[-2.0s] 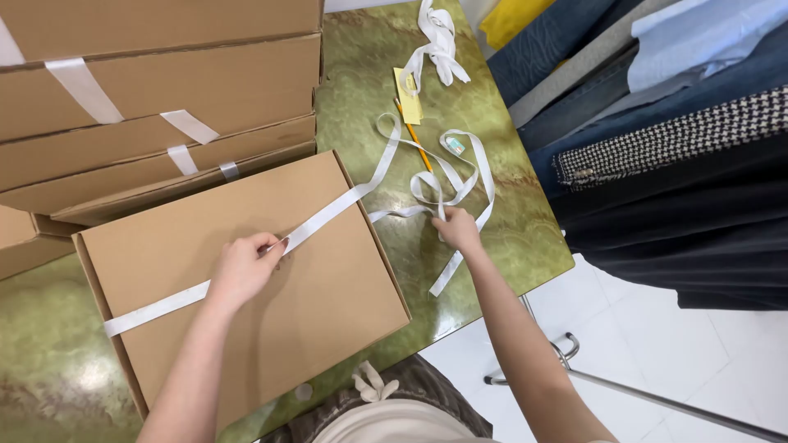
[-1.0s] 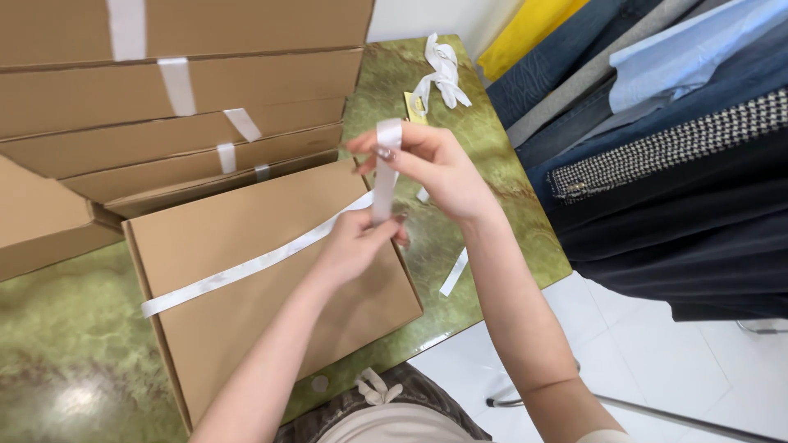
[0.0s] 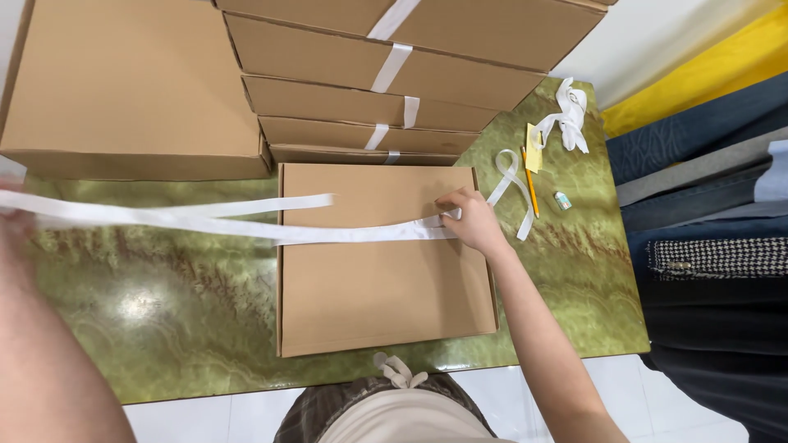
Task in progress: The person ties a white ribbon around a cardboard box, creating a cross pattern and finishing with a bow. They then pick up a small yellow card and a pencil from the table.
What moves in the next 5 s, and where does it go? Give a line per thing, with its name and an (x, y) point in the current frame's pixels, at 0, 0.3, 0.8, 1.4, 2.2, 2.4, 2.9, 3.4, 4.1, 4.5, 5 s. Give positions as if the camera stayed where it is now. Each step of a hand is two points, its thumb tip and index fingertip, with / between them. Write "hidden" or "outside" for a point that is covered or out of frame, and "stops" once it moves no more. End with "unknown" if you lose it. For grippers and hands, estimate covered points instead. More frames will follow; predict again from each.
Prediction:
flat brown cardboard box: (383, 256) (383, 256) (383, 256) (383, 256) (380, 251) (382, 257) (444, 281) (438, 291) stops
long white satin ribbon: (351, 234) (356, 234) (352, 231) (362, 229) (356, 229) (359, 232) (422, 285) (433, 311) (454, 271) (439, 273) (436, 271)
right hand: (443, 220)/(438, 205) (438, 225)/(440, 213) (443, 222)/(443, 218) (471, 238)/(467, 237) (470, 341)/(454, 369) (462, 320)/(452, 338) (537, 288)/(532, 303) (519, 247)/(526, 262) (548, 244)/(556, 254) (539, 243)/(543, 249) (530, 258)/(540, 252)

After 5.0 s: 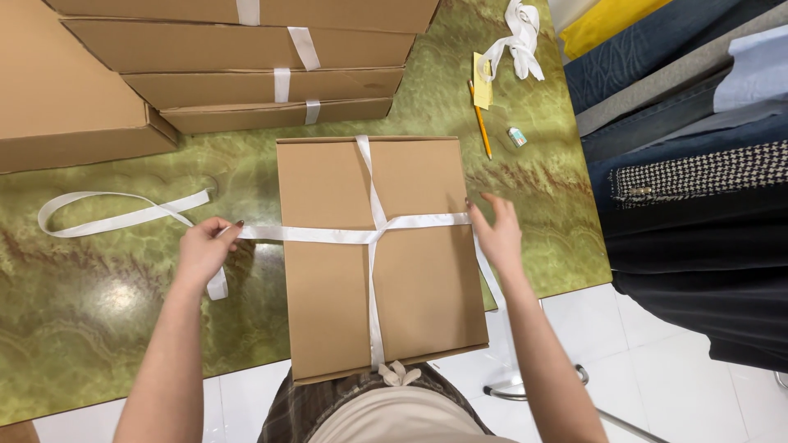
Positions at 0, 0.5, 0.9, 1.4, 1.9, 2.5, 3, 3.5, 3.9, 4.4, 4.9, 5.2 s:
flat brown cardboard box: (379, 253) (381, 253) (382, 254) (382, 252) (383, 253) (385, 244) (418, 202) (391, 234) (391, 233) (389, 242) stops
long white satin ribbon: (378, 230) (379, 234) (378, 234) (378, 232) (379, 233) (388, 229) (415, 202) (379, 235) (376, 235) (377, 244) (376, 263) (372, 270)
left hand: (241, 231)/(238, 230) (281, 237)/(271, 235) (294, 234)/(287, 238) (295, 228)/(288, 242) (298, 221)/(277, 224) (300, 196)/(293, 216) (206, 219)/(237, 171) (254, 279)/(279, 242) (272, 268)/(286, 242) (230, 250)/(254, 220) (162, 220)/(193, 187) (153, 191)/(188, 160)
right hand: (469, 204)/(482, 196) (462, 223)/(472, 221) (463, 214)/(460, 224) (457, 211)/(457, 228) (452, 203)/(457, 213) (468, 173)/(467, 199) (580, 165)/(545, 141) (502, 237)/(501, 214) (481, 228)/(492, 213) (493, 216)/(496, 204) (535, 147)/(529, 134) (523, 36)/(513, 15)

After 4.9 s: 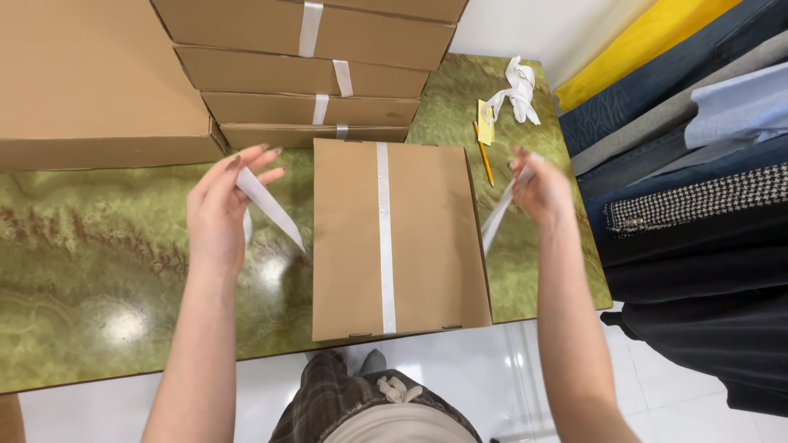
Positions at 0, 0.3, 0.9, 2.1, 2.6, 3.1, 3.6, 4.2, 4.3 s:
long white satin ribbon: (385, 236) (382, 236) (380, 200) (384, 215) (382, 230) (381, 223) stops
left hand: (236, 164)/(257, 148) (241, 131)/(265, 116) (373, 111)/(376, 68) (345, 222)/(348, 231) (327, 228)/(326, 239) (336, 229)/(339, 243) (347, 235)/(348, 247) (272, 235)/(277, 246) (277, 236)/(275, 220)
right hand: (521, 158)/(517, 149) (505, 68)/(498, 55) (306, 215)/(314, 196) (527, 170)/(522, 185) (480, 218)/(480, 217) (380, 221)/(371, 220) (445, 203)/(435, 199) (515, 187)/(501, 182) (507, 184)/(488, 180)

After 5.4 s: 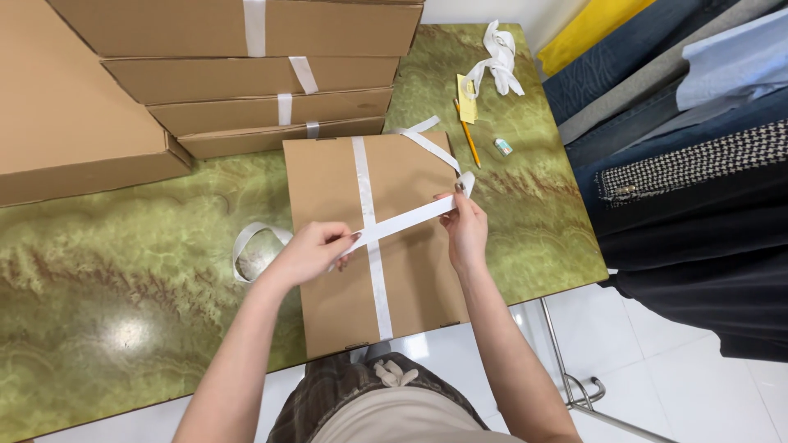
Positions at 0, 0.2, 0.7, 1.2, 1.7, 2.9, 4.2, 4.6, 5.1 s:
long white satin ribbon: (372, 234) (372, 231) (369, 229) (368, 235) (370, 246) (368, 249) (379, 252) (378, 254) (376, 264)
left hand: (352, 244)/(351, 258) (324, 250)/(323, 264) (239, 273)/(240, 275) (355, 250)/(361, 255) (326, 263)/(325, 273) (357, 266)/(359, 277) (360, 258)/(362, 265) (337, 264)/(339, 265) (345, 270)/(348, 270)
right hand: (457, 190)/(440, 197) (458, 192)/(444, 197) (432, 198)/(428, 210) (363, 225)/(361, 237) (373, 267)/(387, 255) (379, 266)/(378, 263) (435, 239)/(434, 243) (529, 235)/(525, 240) (622, 231)/(614, 235)

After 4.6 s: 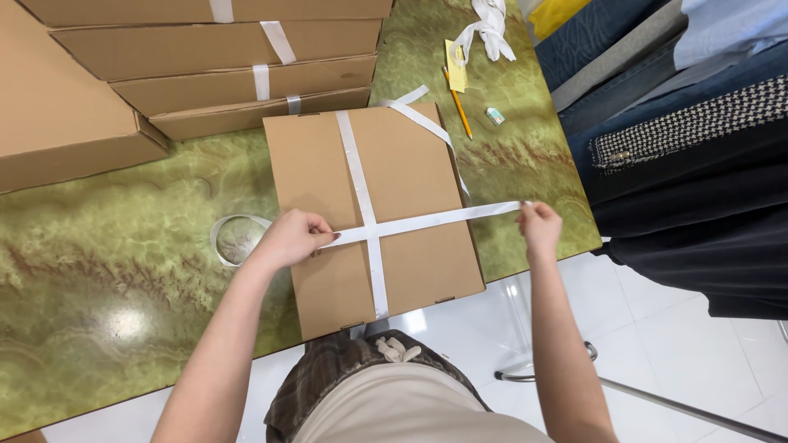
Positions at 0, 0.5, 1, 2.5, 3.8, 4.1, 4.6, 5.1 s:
left hand: (330, 242)/(332, 244) (339, 248)/(341, 248) (352, 244)/(355, 243) (361, 221)/(357, 196) (364, 223)/(359, 197) (377, 166)/(374, 149) (412, 144)/(421, 138) (378, 137)/(373, 150)
right hand: (524, 205)/(520, 210) (616, 197)/(609, 202) (519, 199)/(539, 180) (466, 221)/(465, 218) (435, 132)/(433, 131) (429, 141)/(430, 132) (432, 149)/(425, 140) (445, 130)/(435, 113)

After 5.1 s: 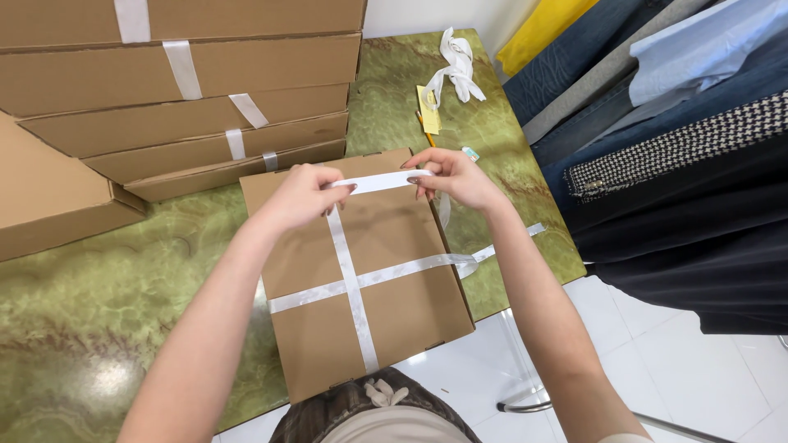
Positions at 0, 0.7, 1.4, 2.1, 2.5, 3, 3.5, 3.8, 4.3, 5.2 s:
left hand: (348, 196)/(343, 209) (280, 194)/(284, 206) (283, 216)/(283, 229) (322, 240)/(323, 250) (333, 234)/(331, 247) (335, 231)/(335, 242) (336, 236)/(338, 240) (338, 239)/(342, 242) (345, 240)/(337, 244) (340, 238)/(334, 244)
right hand: (415, 183)/(403, 166) (408, 182)/(400, 166) (431, 179)/(425, 168) (336, 227)/(324, 224) (347, 233)/(347, 236) (352, 237)/(351, 239) (377, 226)/(375, 228) (379, 224)/(377, 227) (378, 220)/(377, 225) (344, 214)/(341, 223)

